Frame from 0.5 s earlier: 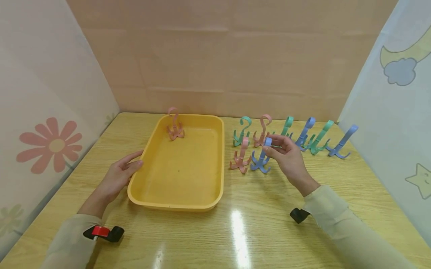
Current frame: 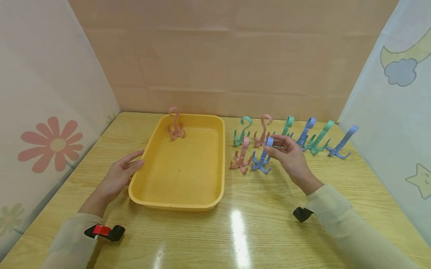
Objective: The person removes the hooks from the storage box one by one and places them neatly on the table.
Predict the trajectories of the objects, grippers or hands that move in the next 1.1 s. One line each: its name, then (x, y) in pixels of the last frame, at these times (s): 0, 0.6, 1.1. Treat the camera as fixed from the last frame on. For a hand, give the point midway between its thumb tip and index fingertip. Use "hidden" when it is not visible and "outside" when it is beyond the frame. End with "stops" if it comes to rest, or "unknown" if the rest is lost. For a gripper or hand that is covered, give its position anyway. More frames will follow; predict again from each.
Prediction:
right hand: (274, 141) (264, 117) (213, 110)

